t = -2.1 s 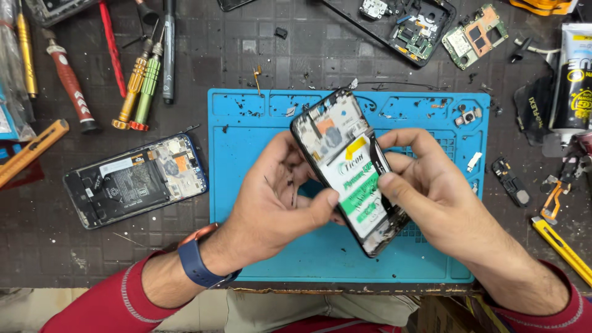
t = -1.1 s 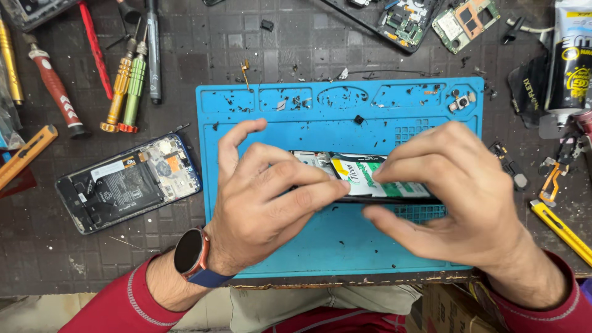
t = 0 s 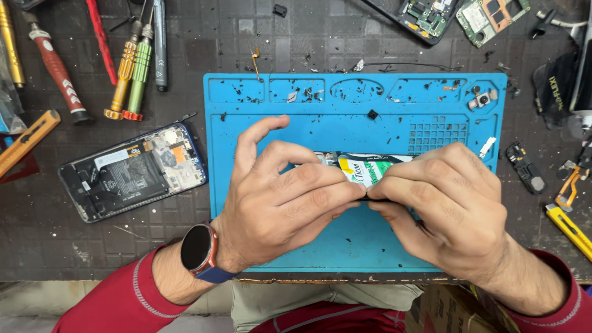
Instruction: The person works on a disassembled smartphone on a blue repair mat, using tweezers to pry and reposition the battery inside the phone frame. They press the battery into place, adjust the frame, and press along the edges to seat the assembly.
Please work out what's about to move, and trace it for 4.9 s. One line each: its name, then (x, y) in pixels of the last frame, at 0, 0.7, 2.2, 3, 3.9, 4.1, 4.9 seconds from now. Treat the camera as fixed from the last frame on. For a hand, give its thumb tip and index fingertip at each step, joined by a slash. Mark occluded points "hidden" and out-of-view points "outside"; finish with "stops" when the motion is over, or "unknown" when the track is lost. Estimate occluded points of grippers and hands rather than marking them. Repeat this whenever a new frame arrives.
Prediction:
open black smartphone frame with white and green battery: (366, 175) (366, 175) (370, 193) (322, 169) (358, 190) (360, 192) (362, 196)
left hand: (348, 202)/(357, 188) (340, 197)/(355, 188) (343, 208)/(346, 138) (340, 197)/(341, 164) (351, 196)/(352, 176) stops
right hand: (376, 199)/(381, 184) (372, 198)/(382, 182) (382, 222)/(390, 224) (381, 183)/(387, 160) (374, 191)/(377, 173) (372, 194)/(379, 179) (381, 188)/(379, 173)

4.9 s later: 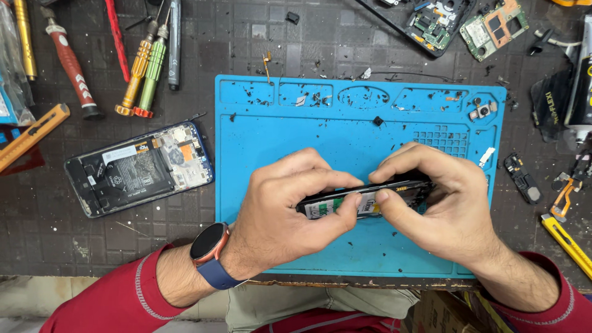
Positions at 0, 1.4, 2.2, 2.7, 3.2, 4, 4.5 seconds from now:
open black smartphone frame with white and green battery: (364, 201) (343, 196) (356, 200) (367, 208) (351, 191) (348, 188) (344, 198)
left hand: (355, 204)/(355, 182) (350, 167)/(343, 161) (353, 187)/(353, 177) (364, 202)/(365, 185) (352, 184)/(355, 162) (344, 179)/(344, 160) (348, 182)/(351, 166)
right hand: (382, 194)/(381, 179) (393, 171)/(382, 143) (385, 186)/(381, 175) (393, 194)/(390, 188) (389, 175)/(403, 153) (396, 159)/(400, 150) (401, 157)/(401, 159)

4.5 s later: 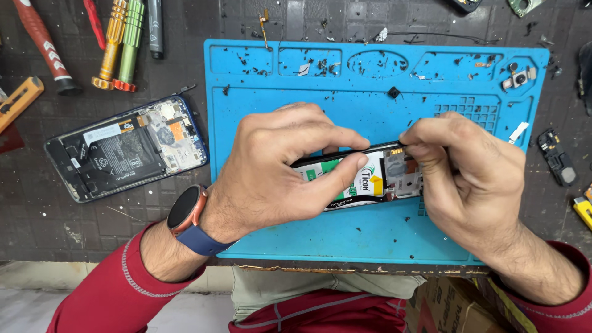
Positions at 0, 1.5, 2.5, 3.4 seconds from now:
left hand: (356, 162)/(359, 144) (381, 160)/(383, 125) (363, 177)/(362, 146) (364, 162)/(362, 135)
right hand: (415, 134)/(415, 136) (400, 127)/(410, 127) (431, 148)/(430, 135) (413, 144)/(421, 131)

